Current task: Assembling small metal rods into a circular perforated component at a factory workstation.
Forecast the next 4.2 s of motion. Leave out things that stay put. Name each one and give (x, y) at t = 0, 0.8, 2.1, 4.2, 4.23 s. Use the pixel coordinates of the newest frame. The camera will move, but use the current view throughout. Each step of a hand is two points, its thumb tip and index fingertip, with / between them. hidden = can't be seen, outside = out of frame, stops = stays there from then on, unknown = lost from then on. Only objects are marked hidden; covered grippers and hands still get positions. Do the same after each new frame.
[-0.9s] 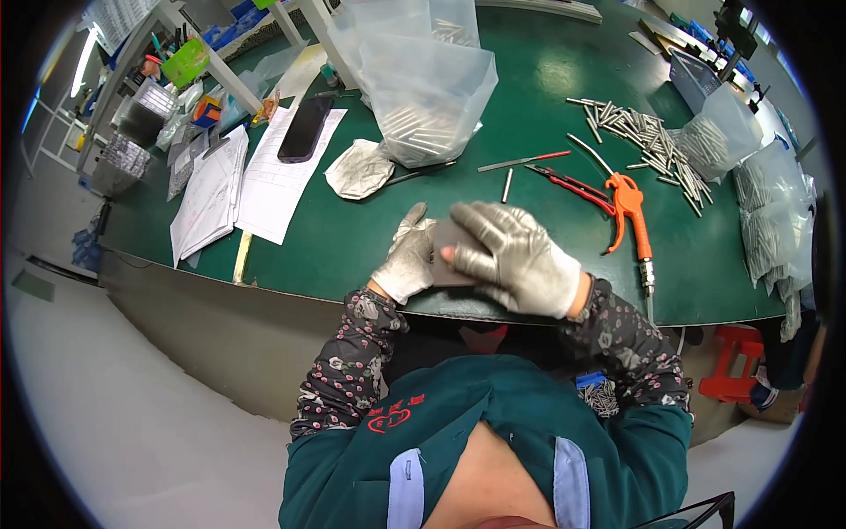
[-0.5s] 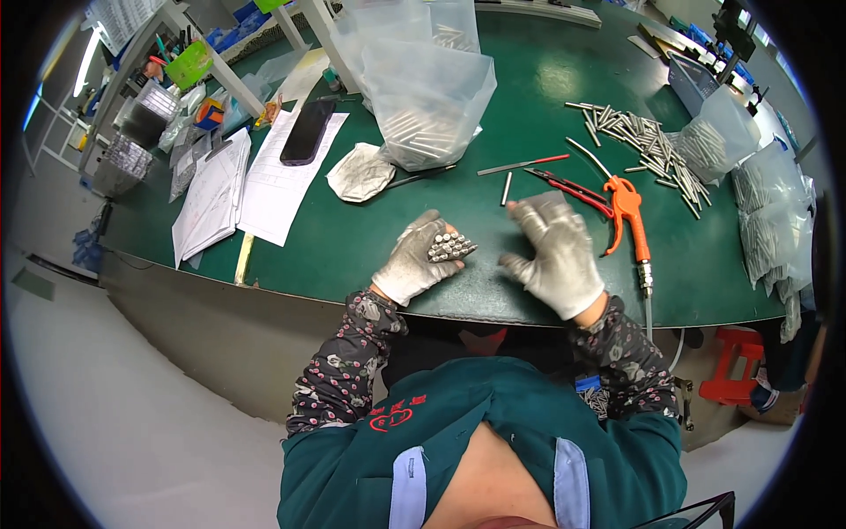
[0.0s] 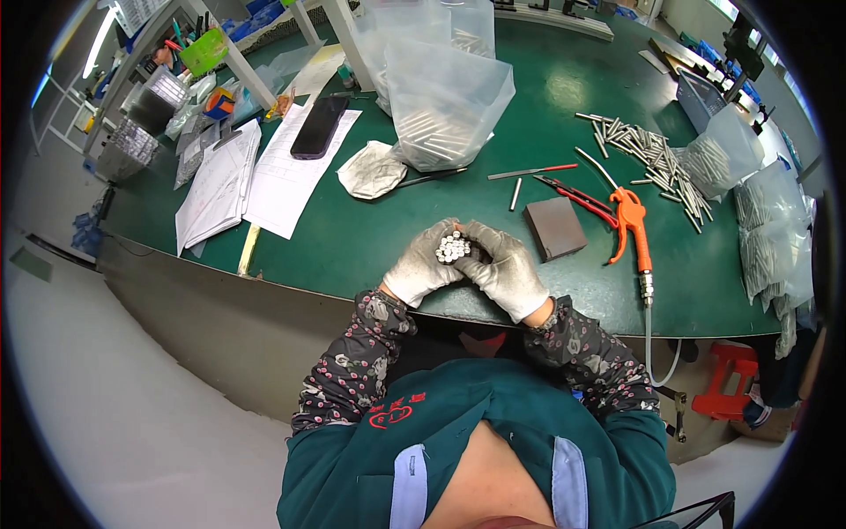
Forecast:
orange air blow gun: (629, 212) (629, 212) (629, 212) (593, 325) (596, 328)
right hand: (459, 264)/(461, 228) (460, 257)/(463, 222) (461, 259)/(461, 227) (610, 375)/(575, 313) (605, 381)/(572, 317)

